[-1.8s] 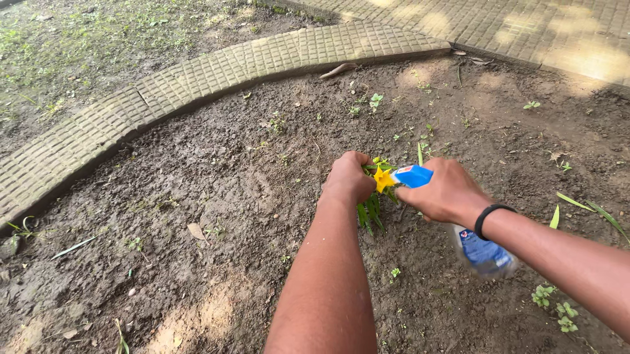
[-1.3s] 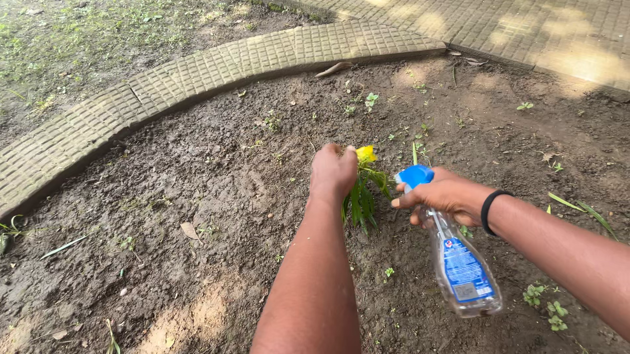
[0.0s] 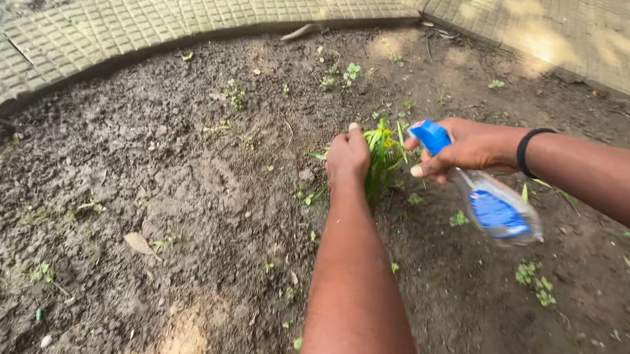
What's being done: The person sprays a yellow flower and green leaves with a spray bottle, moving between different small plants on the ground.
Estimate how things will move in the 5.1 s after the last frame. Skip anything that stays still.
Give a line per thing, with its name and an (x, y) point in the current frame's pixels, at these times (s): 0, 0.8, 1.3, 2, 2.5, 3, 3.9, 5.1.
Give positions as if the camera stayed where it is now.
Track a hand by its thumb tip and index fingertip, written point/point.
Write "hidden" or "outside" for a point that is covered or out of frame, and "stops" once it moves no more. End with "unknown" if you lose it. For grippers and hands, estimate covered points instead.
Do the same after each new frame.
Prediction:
clear spray bottle with blue nozzle: (480, 192) (479, 214) (464, 231) (464, 225) (485, 229) (495, 233) (531, 236) (521, 259)
left hand: (353, 126)/(350, 140) (388, 141)/(334, 125) (383, 153)/(368, 154) (365, 192)/(345, 164) (393, 225)/(348, 152) (396, 194)/(381, 187) (397, 197)/(373, 186) (379, 175)/(380, 161)
right hand: (411, 173)/(411, 153) (425, 171)/(423, 173) (404, 178)/(418, 186) (401, 179)/(414, 178) (415, 184)/(433, 183) (422, 188)/(434, 182) (442, 190)/(460, 192) (425, 205)/(450, 199)

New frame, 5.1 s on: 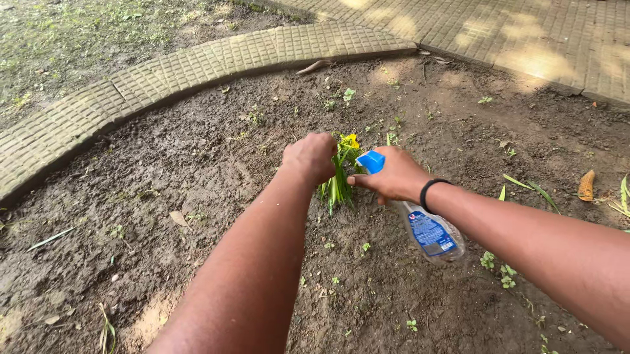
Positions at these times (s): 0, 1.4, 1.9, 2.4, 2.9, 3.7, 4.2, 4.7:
clear spray bottle with blue nozzle: (420, 218) (435, 221) (421, 217) (421, 208) (416, 212) (443, 211) (436, 190) (445, 193)
left hand: (328, 166)/(331, 157) (326, 169)/(325, 155) (340, 175)/(331, 160) (340, 172)/(334, 164) (341, 173)/(333, 164) (302, 170)/(307, 171) (310, 177)/(312, 178) (312, 180)/(308, 187)
right hand: (351, 182)/(372, 179) (367, 179)/(377, 175) (352, 182)/(366, 172) (356, 170)/(365, 156) (358, 176)/(359, 165) (383, 196)/(385, 179) (375, 190)/(380, 172) (373, 204)/(386, 193)

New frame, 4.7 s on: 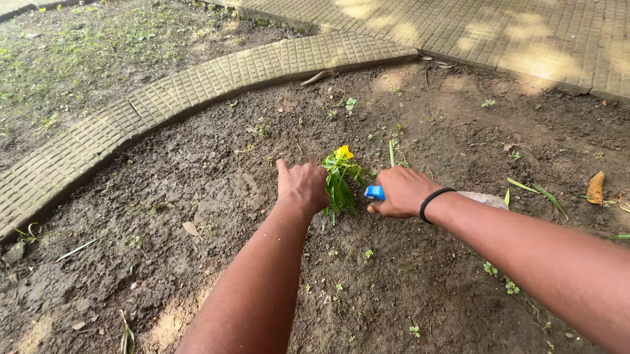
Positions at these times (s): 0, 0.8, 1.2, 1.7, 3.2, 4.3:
clear spray bottle with blue nozzle: (448, 199) (433, 192) (435, 195) (412, 208) (418, 218) (427, 224)
left hand: (314, 187)/(311, 194) (315, 189)/(313, 195) (316, 190)/(315, 196) (319, 191)/(319, 185) (329, 183)/(325, 167) (307, 172)/(309, 177)
right hand: (375, 210)/(388, 199) (363, 199)/(359, 161) (362, 200)/(365, 175) (363, 200)/(371, 183) (359, 183)/(368, 171) (360, 207)/(372, 193)

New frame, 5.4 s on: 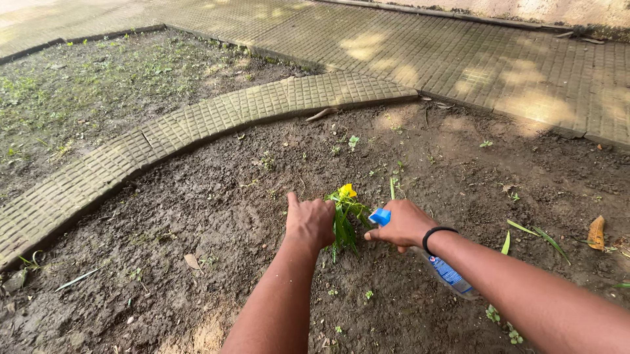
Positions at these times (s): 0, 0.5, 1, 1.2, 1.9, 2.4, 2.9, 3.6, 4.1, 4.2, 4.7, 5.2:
clear spray bottle with blue nozzle: (435, 262) (430, 254) (430, 257) (424, 253) (436, 251) (490, 283) outside outside outside outside outside outside
left hand: (320, 221)/(320, 223) (319, 224)/(317, 219) (322, 237)/(316, 228) (330, 240)/(317, 237) (358, 217)/(356, 190) (386, 235)/(376, 222) (598, 302)/(593, 278) outside outside outside outside outside
right hand: (367, 237)/(387, 235) (373, 222)/(389, 222) (368, 227)/(388, 230) (366, 219)/(384, 219) (381, 205)/(399, 211) (411, 240)/(431, 244) outside outside outside outside outside outside

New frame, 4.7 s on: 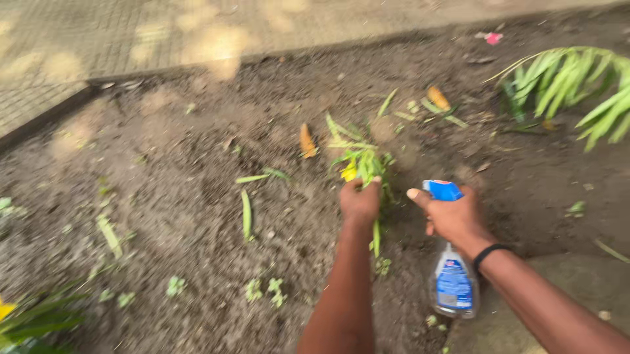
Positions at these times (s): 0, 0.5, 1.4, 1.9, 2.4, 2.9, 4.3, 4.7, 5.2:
clear spray bottle with blue nozzle: (451, 261) (438, 258) (450, 258) (431, 242) (427, 244) (423, 228) (531, 168) (531, 174) (522, 167)
left hand: (376, 178)/(364, 181) (378, 179)/(369, 182) (375, 181)/(375, 183) (356, 201)/(352, 199) (357, 203)/(357, 201) (342, 212)/(346, 209) (384, 192)/(384, 188) (395, 176)/(393, 171) (420, 170)/(396, 146)
right hand: (408, 193)/(423, 201) (385, 200)/(397, 200) (395, 200)/(401, 191) (388, 181)/(397, 177) (389, 186)/(395, 190) (378, 174)/(386, 179) (516, 108)/(530, 118) (516, 116)/(530, 125) (517, 108)/(526, 120)

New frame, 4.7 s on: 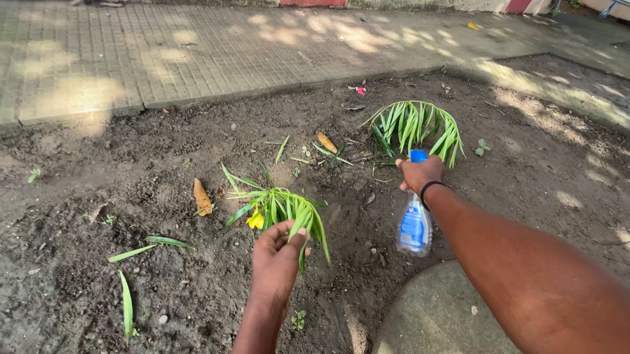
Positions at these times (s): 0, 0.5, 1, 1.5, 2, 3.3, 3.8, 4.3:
clear spray bottle with blue nozzle: (416, 209) (409, 205) (419, 197) (437, 178) (445, 161) (387, 129) (389, 138) (409, 186)
left hand: (302, 232)/(301, 226) (322, 227)/(300, 202) (337, 229)/(324, 207) (338, 225)/(319, 206) (301, 237)/(290, 225) (278, 220)/(267, 212) (315, 186)/(303, 169) (324, 196)/(306, 182)
right hand: (398, 162)/(408, 169) (397, 155)/(405, 165) (410, 146)/(421, 154) (425, 129)/(434, 138) (425, 114)/(435, 121) (384, 139)/(395, 134) (385, 151)/(397, 145) (382, 157)/(394, 144)

